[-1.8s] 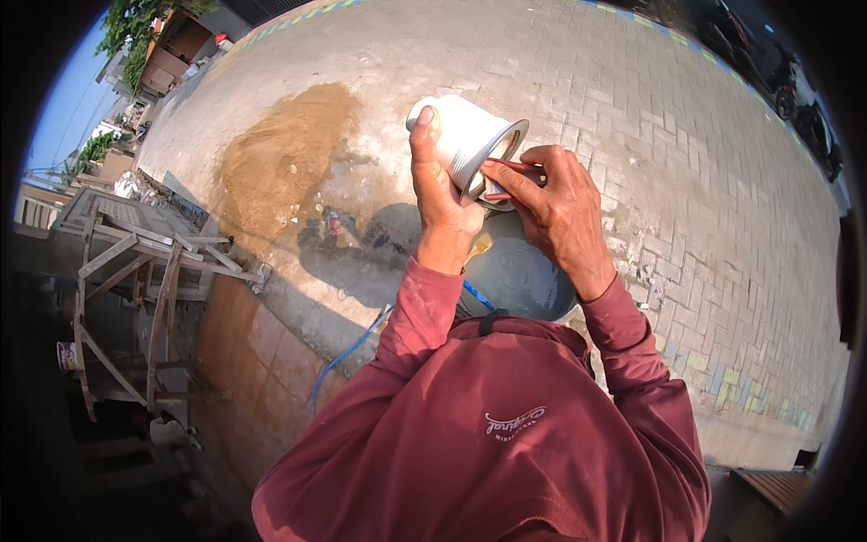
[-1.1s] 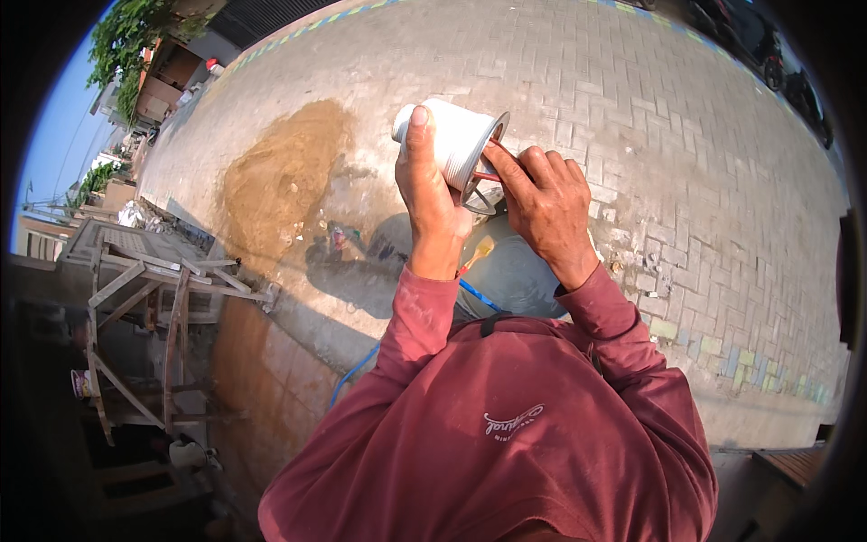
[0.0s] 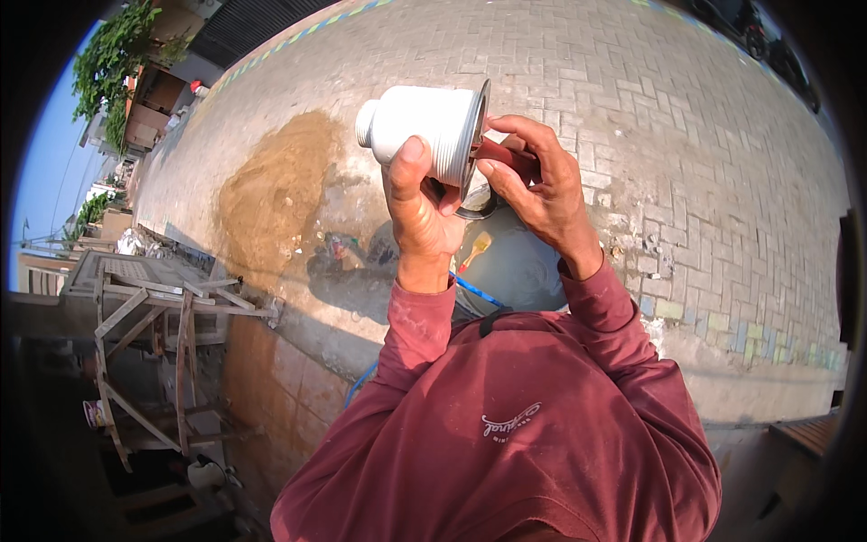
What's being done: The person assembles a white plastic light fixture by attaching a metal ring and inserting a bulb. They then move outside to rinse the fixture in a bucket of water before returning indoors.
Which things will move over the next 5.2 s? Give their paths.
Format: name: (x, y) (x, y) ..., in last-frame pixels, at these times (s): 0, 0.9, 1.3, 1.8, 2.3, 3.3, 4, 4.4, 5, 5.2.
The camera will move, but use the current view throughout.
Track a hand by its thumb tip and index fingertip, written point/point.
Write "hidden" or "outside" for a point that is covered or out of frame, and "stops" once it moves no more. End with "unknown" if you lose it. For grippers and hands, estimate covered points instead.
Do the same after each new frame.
white plastic fixture with metal rim: (427, 131) (439, 135) (446, 131) (454, 134) (449, 136) (447, 135) (455, 146) (458, 151) (452, 158) (459, 160)
folded reddish-brown sandpaper: (505, 156) (469, 171) (486, 154) (483, 160) (476, 167) (473, 177) (490, 182) (475, 198) (467, 209) (473, 210)
black rubber gasket ring: (475, 203) (468, 205) (471, 200) (471, 205) (465, 213) (456, 221) (461, 233) stops
left hand: (404, 136)/(441, 111) (411, 127)/(440, 117) (410, 114)/(442, 107) (420, 111)/(448, 106) (417, 117)/(445, 111) (418, 122)/(443, 111) (418, 126)/(454, 116) (420, 134)/(454, 122) (408, 150)/(440, 131) (423, 152)/(451, 135)
right hand: (480, 160)/(486, 127) (473, 176)/(482, 167) (484, 168)/(483, 150) (486, 167)/(491, 157) (485, 175)/(483, 166) (482, 178)/(477, 171) (487, 183)/(485, 178) (479, 198)/(475, 195) (482, 211)/(472, 207) (483, 212)/(475, 209)

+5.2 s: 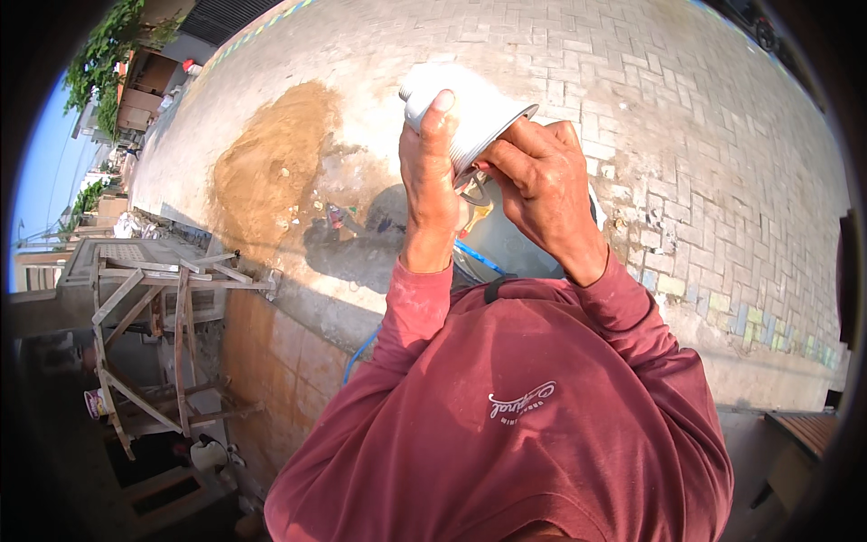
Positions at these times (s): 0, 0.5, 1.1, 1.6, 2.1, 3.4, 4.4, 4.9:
white plastic fixture with metal rim: (466, 114) (464, 112) (474, 115) (474, 125) (468, 122) (454, 130) (450, 131) (434, 122)
folded reddish-brown sandpaper: (481, 167) (491, 167) hidden hidden hidden hidden hidden (513, 130)
black rubber gasket ring: (474, 191) (477, 195) (482, 188) (486, 193) (493, 179) hidden hidden (486, 167)
left hand: (427, 104)/(456, 90) (414, 108)/(456, 90) (428, 120)/(465, 96) (437, 131)/(462, 100) (413, 130)/(453, 97) (407, 138)/(439, 102) (414, 141)/(442, 113) (382, 128)/(427, 95)
right hand: (491, 170)/(483, 165) (478, 184)/(479, 173) (501, 178)/(487, 168) (502, 173)/(494, 167) (507, 163)/(506, 154) (476, 162)/(485, 175) (466, 160)/(472, 174) (503, 130)/(505, 144)

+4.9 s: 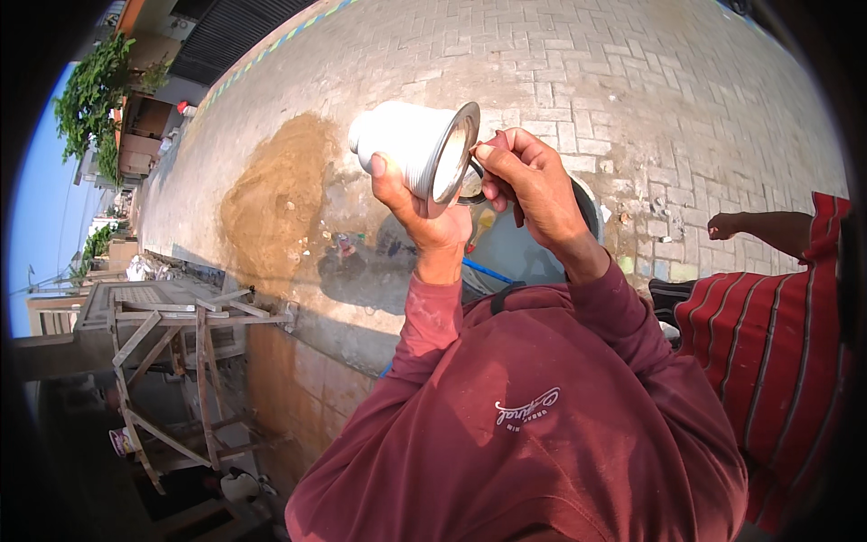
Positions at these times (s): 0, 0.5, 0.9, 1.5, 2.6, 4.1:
white plastic fixture with metal rim: (416, 149) (424, 153) (437, 151) (426, 147) (415, 159) (370, 123)
black rubber gasket ring: (470, 186) (468, 185) (466, 185) (463, 184) hidden (413, 167)
left hand: (366, 162)/(407, 123) (384, 174)/(410, 125) (396, 168)/(425, 127) (394, 157)/(410, 121) (406, 162)/(382, 141) (336, 119)/(353, 100)
right hand: (482, 147)/(487, 160) (467, 163)/(478, 178) (466, 165)/(472, 176) (461, 156)/(475, 170) (429, 159)/(434, 154) (419, 135)/(420, 152)

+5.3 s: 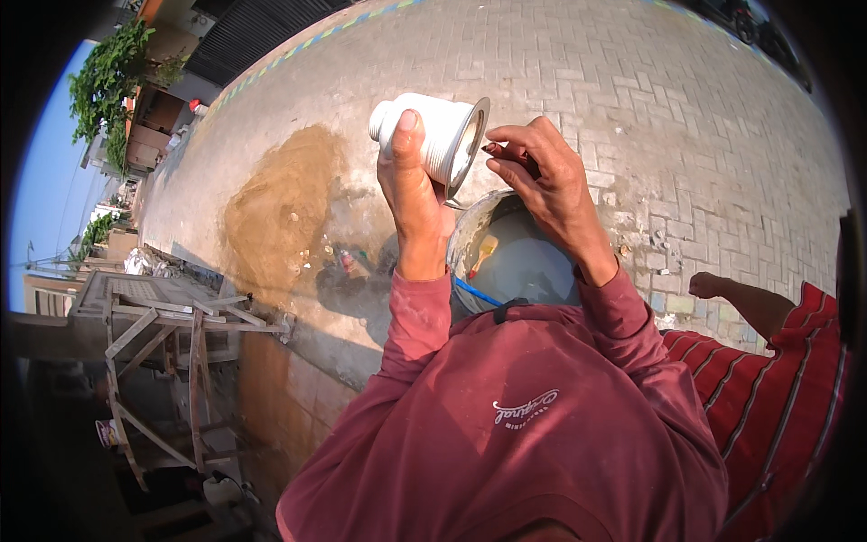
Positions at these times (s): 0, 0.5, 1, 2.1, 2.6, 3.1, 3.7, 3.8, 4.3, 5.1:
white plastic fixture with metal rim: (433, 138) (437, 140) (448, 129) (429, 116) (453, 122) (437, 105) (444, 104) (441, 103) (433, 107) (443, 118)
folded reddish-brown sandpaper: (507, 153) (476, 169) (480, 172) (459, 122) (479, 123) (510, 90) (488, 120) (488, 122) (486, 132) (484, 151)
black rubber gasket ring: (455, 203) hidden hidden (455, 170) (453, 188) (467, 172) (469, 170) (467, 168) (463, 169) (474, 173)
left hand: (404, 115)/(420, 105) (415, 118)/(428, 109) (421, 106)/(436, 101) (394, 100)/(417, 94) (417, 89)/(452, 94) (394, 89)/(422, 76) (423, 86)/(424, 74) (412, 84)/(420, 70) (394, 95)/(411, 69) (405, 116)/(425, 77)
right hand: (495, 163)/(496, 144) (481, 169)/(478, 160) (480, 177)/(480, 168) (472, 164)/(448, 131) (500, 129)/(479, 101) (530, 125)/(516, 79) (504, 132)/(492, 109) (503, 128)/(489, 110) (499, 139)/(493, 123) (485, 161)/(487, 138)

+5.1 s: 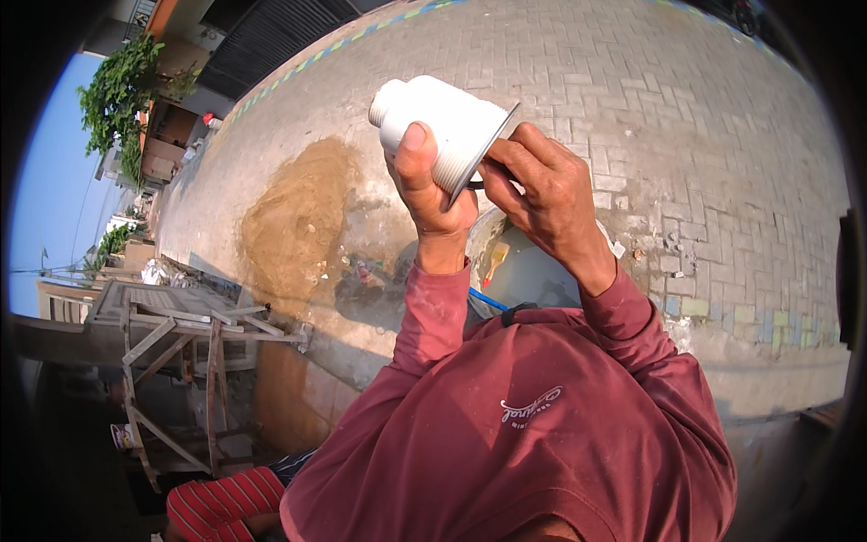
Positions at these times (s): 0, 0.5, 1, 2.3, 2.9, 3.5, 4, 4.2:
white plastic fixture with metal rim: (443, 133) (443, 136) (446, 143) (455, 135) (446, 129) (459, 116) (443, 134) (445, 141)
folded reddish-brown sandpaper: (485, 163) (509, 170) hidden hidden (518, 128) hidden hidden hidden
black rubber gasket ring: (474, 184) hidden hidden (479, 194) (458, 195) (483, 178) stops
left hand: (406, 133)/(425, 94) (391, 150)/(422, 96) (405, 162)/(431, 94) (446, 115)/(447, 108) (410, 110)/(443, 96) (443, 111)/(443, 85) (421, 139)/(434, 107) (427, 146)/(436, 115)
right hand: (486, 172)/(487, 150) (484, 175)/(487, 179) (474, 182)/(481, 197) (496, 135)/(510, 139) (502, 126)/(504, 108) (491, 130)/(499, 138) (478, 154)/(478, 173) (473, 169)/(477, 189)

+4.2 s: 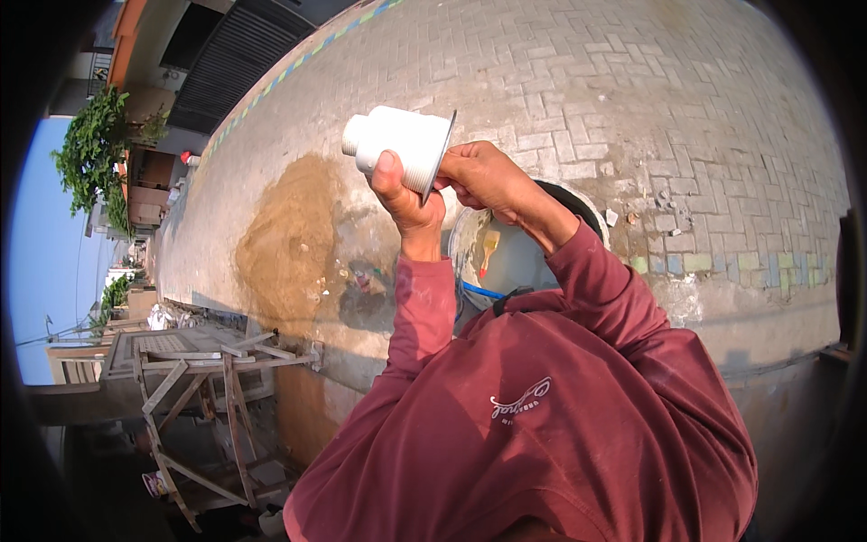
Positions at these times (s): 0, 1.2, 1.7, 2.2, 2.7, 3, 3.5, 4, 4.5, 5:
white plastic fixture with metal rim: (400, 148) (387, 147) (413, 155) (422, 166) (426, 167) (437, 172) (462, 168) (483, 182) (502, 234) (413, 271)
folded reddish-brown sandpaper: hidden (422, 193) (449, 146) (471, 157) hidden hidden hidden hidden hidden (473, 320)
black rubber gasket ring: (442, 174) (447, 152) (450, 202) (472, 212) (469, 225) (468, 231) hidden hidden hidden (441, 328)
left hand: (381, 158)/(388, 123) (348, 166)/(376, 118) (371, 149)/(407, 133) (370, 161)/(414, 145) (394, 164)/(425, 150) (412, 169)/(420, 154) (454, 172)/(433, 142) (477, 199)/(442, 139) (511, 268)/(461, 175) (356, 262)/(407, 251)
right hand: (436, 169)/(444, 189) (415, 196)/(411, 187) (463, 144)/(448, 144) (470, 174)/(470, 141) (451, 170)/(446, 160) (455, 183)/(454, 174) (464, 188)/(466, 175) (500, 181)/(480, 184) (491, 259)/(479, 220) (500, 338)/(467, 295)

